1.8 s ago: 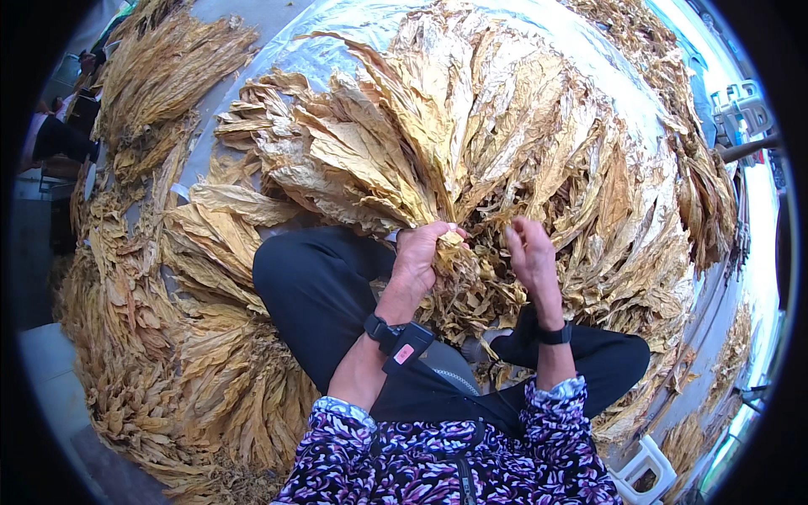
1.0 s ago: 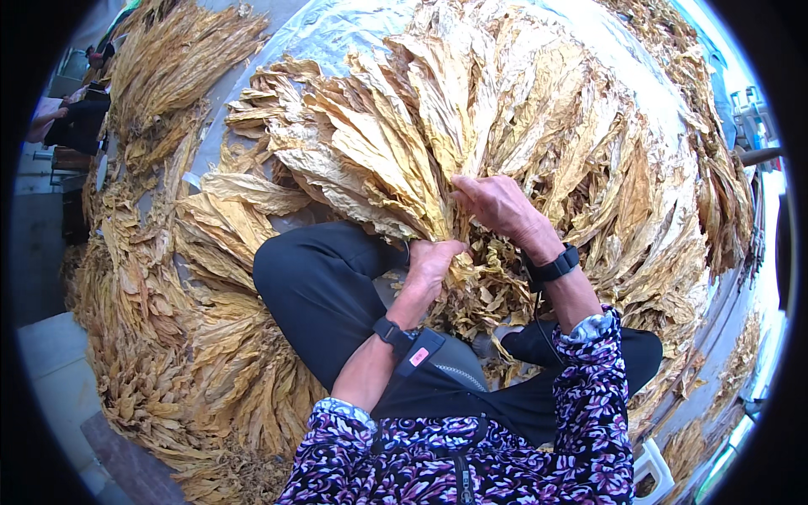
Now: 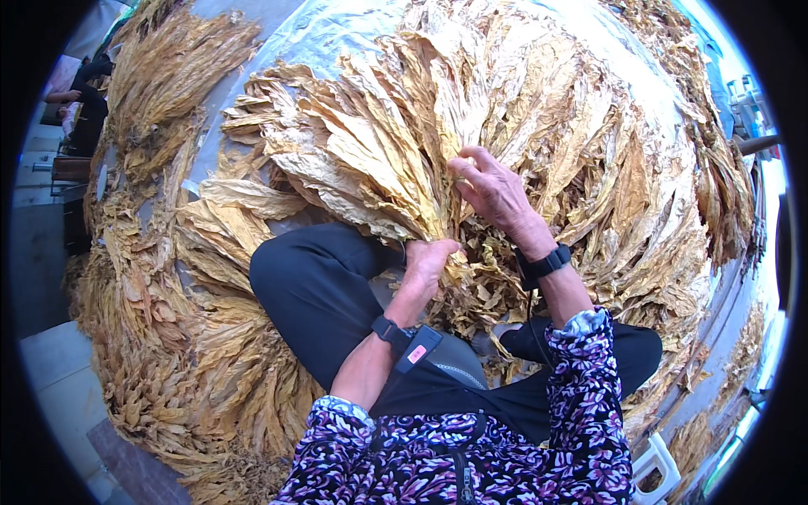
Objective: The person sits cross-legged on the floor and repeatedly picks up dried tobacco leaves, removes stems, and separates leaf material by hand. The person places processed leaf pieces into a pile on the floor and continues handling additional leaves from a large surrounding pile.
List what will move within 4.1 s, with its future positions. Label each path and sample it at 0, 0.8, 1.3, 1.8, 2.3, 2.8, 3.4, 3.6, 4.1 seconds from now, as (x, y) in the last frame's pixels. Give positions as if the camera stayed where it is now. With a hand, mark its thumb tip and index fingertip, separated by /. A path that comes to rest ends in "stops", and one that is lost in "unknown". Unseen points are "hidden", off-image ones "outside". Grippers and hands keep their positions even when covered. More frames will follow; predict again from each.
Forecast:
bundle of dried tobacco leaves: (385, 158) (388, 152) (374, 141) (319, 89) (361, 124) (385, 142) (387, 158) (383, 165) (393, 158)
narrow golden tobacco leaf: hidden hidden hidden (476, 88) (510, 125) (494, 129) (436, 127) (435, 132) hidden
left hand: (453, 243)/(453, 241) (438, 217)/(456, 220) (411, 202)/(423, 206) (324, 184)/(345, 195) (384, 198)/(399, 207) (435, 217)/(438, 221) (459, 244)/(456, 232) (462, 237)/(464, 230) (461, 221)/(465, 214)
right hand: (462, 182)/(459, 165) (478, 259)/(469, 264) (463, 213)/(448, 207) (453, 128)/(454, 135) (509, 186)/(499, 187) (491, 207)/(479, 200) (462, 228)/(455, 212) (471, 211)/(459, 198) (482, 204)/(457, 191)

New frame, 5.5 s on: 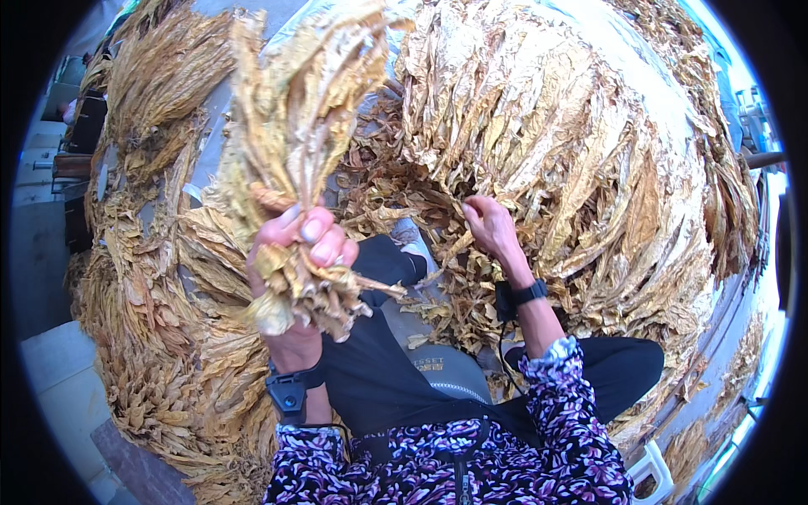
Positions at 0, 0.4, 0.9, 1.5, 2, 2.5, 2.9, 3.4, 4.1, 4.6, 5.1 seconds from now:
bundle of dried tobacco leaves: (297, 151) (293, 121) (354, 124) (355, 130) (341, 143) (351, 138) (369, 140) (409, 157) (402, 146) (407, 150) (417, 151)
small bunch of dried tobacco leaves: (461, 107) (453, 74) (511, 130) (495, 119) (495, 119) (495, 119) (495, 119) (495, 119) hidden hidden hidden
pale tan tobacco leaf: hidden hidden hidden hidden hidden (491, 110) (567, 141) hidden hidden hidden hidden
broad orange-tan tobacco leaf: hidden hidden hidden hidden hidden hidden hidden (596, 165) (570, 193) (584, 215) (580, 228)
left hand: (283, 208)/(298, 229) (296, 217)/(320, 234) (336, 210)/(359, 228) (361, 206)/(378, 221) (342, 221)/(362, 232) (355, 221)/(380, 232) (372, 213)/(391, 223) (432, 230)/(441, 237) (471, 191)/(483, 196) (463, 195)/(468, 200) (458, 197)/(466, 200)
right hand: (465, 207)/(470, 203) (446, 143)/(472, 123) (513, 241)/(511, 234) outside (513, 315)/(522, 330) (511, 139)/(511, 149) (559, 180)/(556, 185) (549, 201)/(559, 194) (514, 234)/(517, 219) (538, 238)/(536, 225) (522, 232)/(515, 217)

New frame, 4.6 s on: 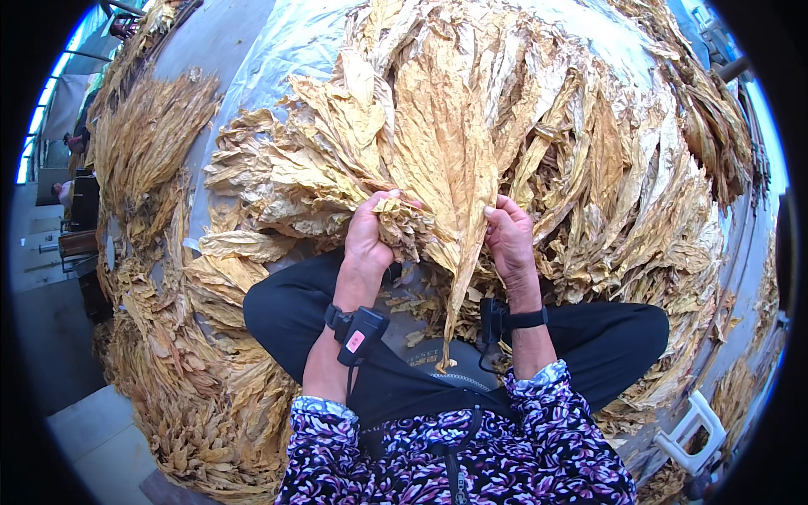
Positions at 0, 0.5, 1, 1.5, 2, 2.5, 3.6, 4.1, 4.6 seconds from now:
bundle of dried tobacco leaves: (331, 164) (340, 162) (289, 157) (300, 166) (319, 161) (345, 163) (329, 167) (338, 172) (345, 163)
broad orange-tan tobacco leaf: (448, 170) (457, 185) (587, 165) (590, 198) stops
pale yellow tobacco leaf: hidden hidden (440, 133) (432, 101) (530, 111) hidden hidden hidden hidden
wrinkled brown tobacco leaf: hidden hidden hidden hidden hidden (515, 126) (411, 143) (432, 171) (452, 175)
left hand: (392, 189)/(400, 192) (391, 192)/(400, 193) (299, 195)/(316, 197) (342, 206)/(357, 206) (370, 210)/(380, 210) (388, 219)/(398, 222) (407, 198)/(415, 200) (415, 218)/(416, 216) (405, 207)/(414, 209)
right hand: (488, 210)/(483, 197) (466, 208)/(457, 196) (604, 183)/(612, 175) (487, 186)/(489, 188) (561, 210)/(550, 210) (510, 194)/(519, 199) (434, 288)/(435, 278) (465, 185)/(467, 191) (485, 209)/(473, 202)

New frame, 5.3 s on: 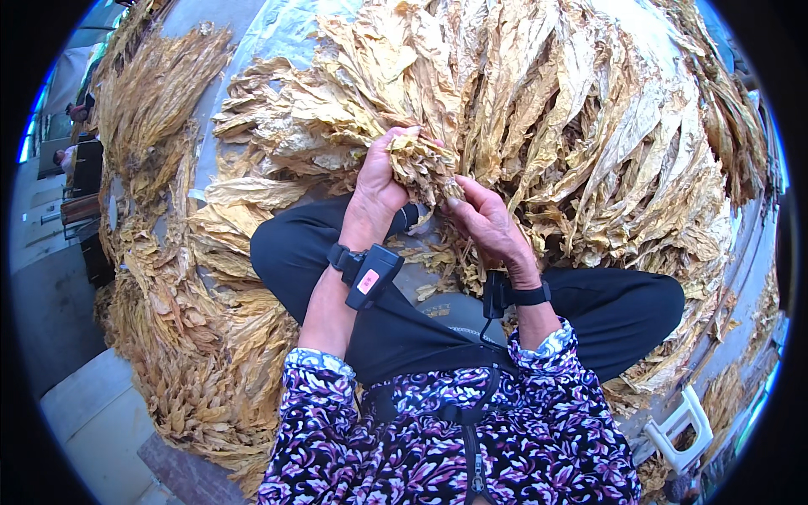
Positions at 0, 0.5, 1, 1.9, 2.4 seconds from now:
bundle of dried tobacco leaves: (353, 107) (354, 107) (331, 111) (362, 115) (366, 114)
long cream tobacco leaf: hidden hidden hidden (495, 58) (516, 74)
left hand: (405, 126)/(421, 130) (406, 116)/(420, 118) (409, 116)/(424, 116) (441, 161)/(445, 159) (442, 164)/(446, 170)
right hand: (453, 200)/(442, 181) (474, 233)/(473, 250) (484, 221)/(485, 209) (466, 169)/(457, 172) (531, 133)/(520, 131)

